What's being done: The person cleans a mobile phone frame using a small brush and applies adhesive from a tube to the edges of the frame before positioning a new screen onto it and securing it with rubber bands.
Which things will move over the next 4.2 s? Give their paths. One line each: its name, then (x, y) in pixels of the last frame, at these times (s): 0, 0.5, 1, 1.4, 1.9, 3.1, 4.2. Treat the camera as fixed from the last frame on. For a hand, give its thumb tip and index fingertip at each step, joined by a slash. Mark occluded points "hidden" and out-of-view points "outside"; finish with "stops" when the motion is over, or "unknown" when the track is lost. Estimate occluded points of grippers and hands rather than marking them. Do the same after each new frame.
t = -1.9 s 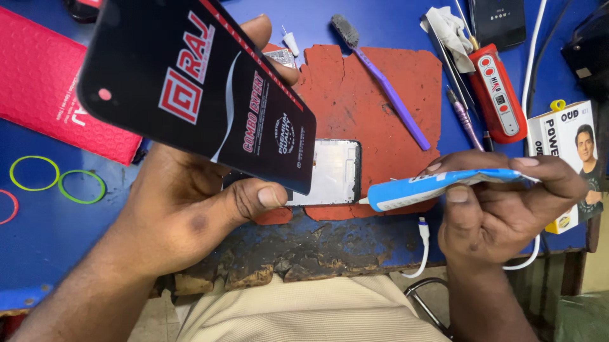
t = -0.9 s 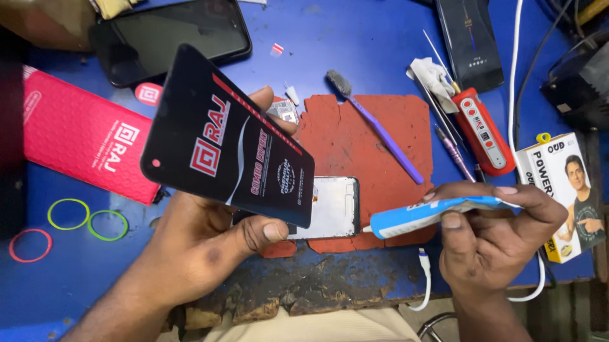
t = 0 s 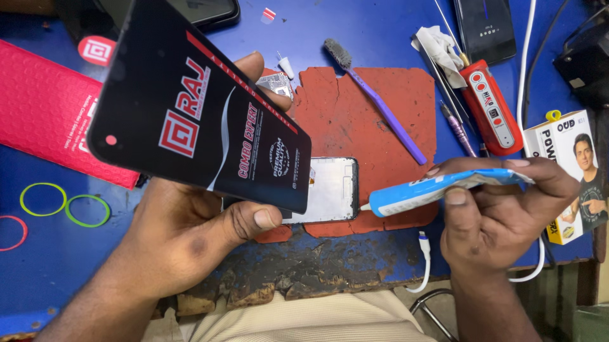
black replacement screen with RAJ film: (205, 116) (201, 118) (203, 120) (203, 121) (206, 123) (210, 127) (221, 130)
blue adhesive tube: (442, 186) (442, 181) (440, 178) (440, 175) (443, 170) (448, 158) (470, 134)
left hand: (284, 214)/(241, 71) (282, 212)/(238, 72) (283, 214)/(244, 75) (283, 214)/(244, 78) (284, 217)/(248, 84) (288, 225)/(280, 122) (296, 228)/(259, 85)
right hand: (454, 185)/(504, 171) (455, 181)/(506, 165) (455, 177)/(510, 161) (457, 174)/(510, 164) (463, 166)/(517, 160) (465, 161)/(521, 155) (480, 144)/(550, 125)

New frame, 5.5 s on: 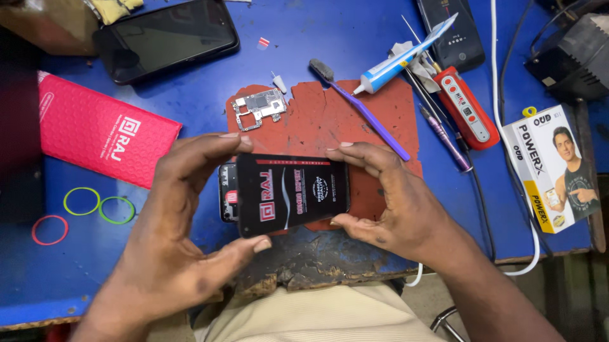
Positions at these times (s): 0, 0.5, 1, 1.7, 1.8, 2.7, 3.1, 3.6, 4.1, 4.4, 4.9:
black replacement screen with RAJ film: (292, 193) (284, 192) (277, 193) (252, 205) (205, 218) outside (122, 290) (217, 267) (244, 258) (256, 241) (249, 177)
white phone body: (230, 192) (279, 196) (266, 199) (228, 209) (170, 239) outside (86, 319) (186, 299) (221, 287) (235, 259) (236, 196)
yellow rubber band: (82, 200) (82, 200) (82, 200) (82, 200) (82, 200) (102, 189) (200, 150) (341, 150) (304, 204) (319, 188) (273, 162)
left hand: (266, 245)/(222, 139) (245, 236)/(232, 153) (242, 236)/(222, 151) (202, 229)/(139, 154) (146, 254)/(100, 179) outside/(16, 294) (118, 271)/(98, 189) (229, 249)/(238, 205) (266, 248)/(250, 226) (283, 249)/(258, 219) (269, 184)/(134, 112)
right hand: (335, 226)/(345, 149) (334, 224)/(343, 149) (332, 228)/(321, 183) (308, 205)/(306, 185) (273, 220)/(269, 200) (58, 226)/(49, 213) (175, 168)/(177, 171) (325, 204)/(308, 163) (282, 336)/(253, 162) (308, 227)/(301, 191) (263, 214)/(270, 135)

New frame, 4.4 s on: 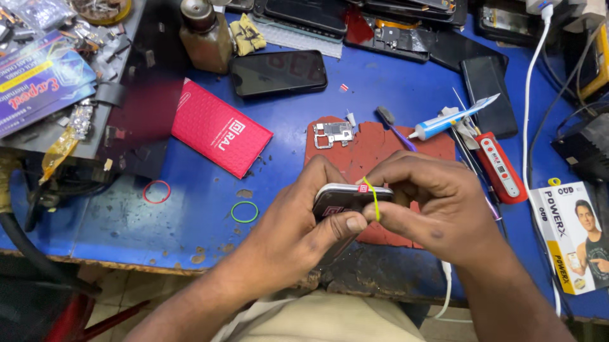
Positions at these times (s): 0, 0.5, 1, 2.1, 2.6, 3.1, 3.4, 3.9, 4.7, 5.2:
black replacement screen with RAJ film: (341, 211) (352, 159) hidden (300, 178) hidden hidden hidden hidden (338, 217) (335, 204)
white phone body: (341, 204) (354, 159) (327, 195) (300, 178) (278, 170) (261, 173) (223, 190) (170, 239) (338, 217) (335, 204)
yellow rubber band: (375, 199) (344, 172) (324, 187) (301, 168) (323, 184) (281, 187) (252, 206) (209, 241) (344, 220) (338, 206)
green rubber band: (245, 211) (245, 211) (245, 211) hidden hidden hidden hidden (231, 205) (415, 177) (431, 169)
left hand: (363, 216)/(342, 198) (354, 174)/(311, 102) (318, 207)/(344, 157) (243, 126)/(283, 88) (288, 158)/(252, 92) (228, 153)/(243, 84) (181, 174)/(208, 99) (88, 244)/(142, 160) (349, 206)/(352, 178) (343, 181)/(353, 153)
right hand: (375, 214)/(373, 185) (347, 194)/(365, 138) (362, 208)/(355, 188) (339, 216)/(332, 204) (336, 216)/(359, 211) (325, 245)/(331, 233) (346, 258)/(328, 258) (257, 225)/(253, 218) (419, 169)/(411, 180) (429, 176)/(424, 150)

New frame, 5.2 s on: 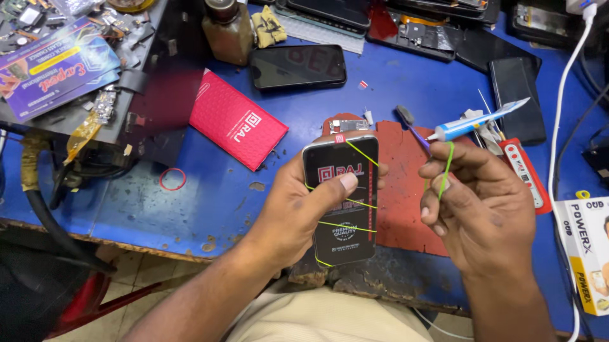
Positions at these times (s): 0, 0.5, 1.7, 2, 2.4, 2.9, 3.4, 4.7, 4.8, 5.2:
black replacement screen with RAJ film: (343, 201) (336, 201) (328, 197) (326, 193) (359, 192) (403, 191) hidden (317, 171) (324, 172) (337, 166)
white phone body: (343, 201) (336, 201) (328, 197) (326, 193) (360, 160) (407, 183) (362, 145) (317, 171) (324, 172) (337, 166)
yellow rubber band: (347, 204) (337, 195) (328, 195) (329, 192) (406, 178) (424, 177) (369, 111) (331, 198) (336, 199) (357, 183)
green rubber band: (445, 171) (441, 181) (429, 188) (432, 189) (395, 208) (427, 184) (368, 170) (416, 162) (415, 173) (349, 183)
left hand: (352, 178)/(364, 151) (301, 138)/(359, 129) (283, 135)/(348, 124) (317, 163)/(351, 121) (390, 181)/(391, 119) (426, 207)/(450, 142) (362, 172)/(368, 71) (330, 138)/(329, 85) (339, 141)/(339, 89) (357, 143)/(340, 94)
right hand: (443, 179)/(440, 151) (444, 189)/(439, 167) (430, 195)/(427, 175) (431, 195)/(430, 172) (385, 211)/(396, 179) (425, 190)/(440, 164) (348, 229)/(370, 205) (479, 214)/(481, 211) (458, 232)/(458, 216) (341, 235)/(354, 204)

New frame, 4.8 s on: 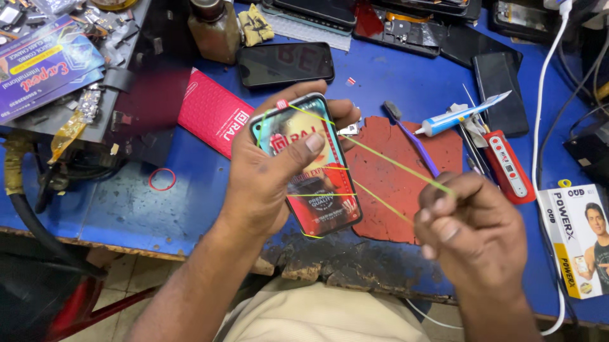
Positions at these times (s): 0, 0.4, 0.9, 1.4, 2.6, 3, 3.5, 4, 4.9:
black replacement screen with RAJ film: (307, 168) (320, 162) hidden hidden hidden hidden hidden hidden (374, 156)
white phone body: (307, 168) (320, 162) (332, 181) (308, 169) (315, 172) (314, 149) (295, 148) (282, 140) (374, 156)
yellow rubber band: (321, 195) (341, 178) (355, 191) (297, 169) (299, 175) (301, 166) (277, 164) (255, 153) (374, 162)
green rubber band: (400, 166) (335, 179) (358, 165) (383, 200) (426, 168) (356, 184) (337, 175) (324, 165) (372, 180)
left hand: (320, 137)/(320, 85) (339, 138)/(321, 90) (345, 180)/(360, 142) (329, 163)/(338, 125) (335, 170)/(346, 129) (343, 145)/(335, 106) (311, 133)/(297, 92) (286, 119)/(265, 81) (350, 161)/(342, 100)
right hand: (443, 223)/(442, 207) (329, 231)/(340, 200) (377, 226)/(371, 195) (397, 230)/(395, 221) (496, 156)/(489, 187) (344, 263)/(350, 234) (356, 251)/(344, 222) (335, 246)/(330, 215) (406, 203)/(385, 161)

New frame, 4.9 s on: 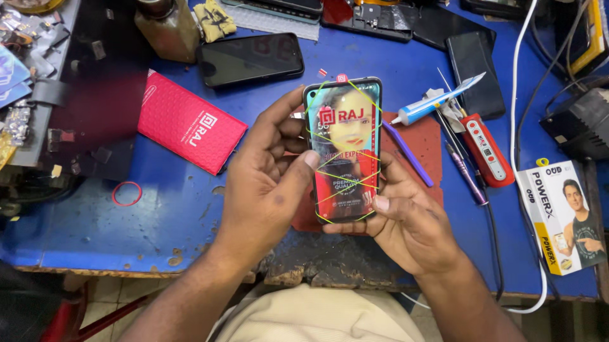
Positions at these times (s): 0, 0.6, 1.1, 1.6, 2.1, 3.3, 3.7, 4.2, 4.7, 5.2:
black replacement screen with RAJ film: (344, 150) (350, 166) (352, 158) (348, 156) (347, 158) (349, 154) (351, 154) (347, 154) stops
white phone body: (344, 150) (350, 166) (352, 158) (348, 156) (347, 158) (349, 154) (351, 154) (347, 154) stops
yellow rubber band: (344, 157) (350, 169) (352, 158) (348, 156) (347, 155) (349, 152) (351, 152) (347, 152) stops
left hand: (317, 157)/(304, 92) (305, 157)/(315, 108) (308, 156)/(316, 111) (307, 159)/(318, 120) (304, 162)/(315, 122) (309, 170)/(320, 128) (325, 205)/(335, 138) (314, 208)/(326, 133) (316, 210)/(327, 137) (315, 206)/(329, 138)
right hand: (380, 197)/(358, 154) (370, 185)/(347, 164) (385, 179)/(350, 146) (347, 220)/(355, 141) (347, 224)/(357, 141) (361, 222)/(360, 131) (366, 215)/(365, 130) (368, 234)/(363, 135) (349, 231)/(364, 136) (354, 207)/(354, 144)

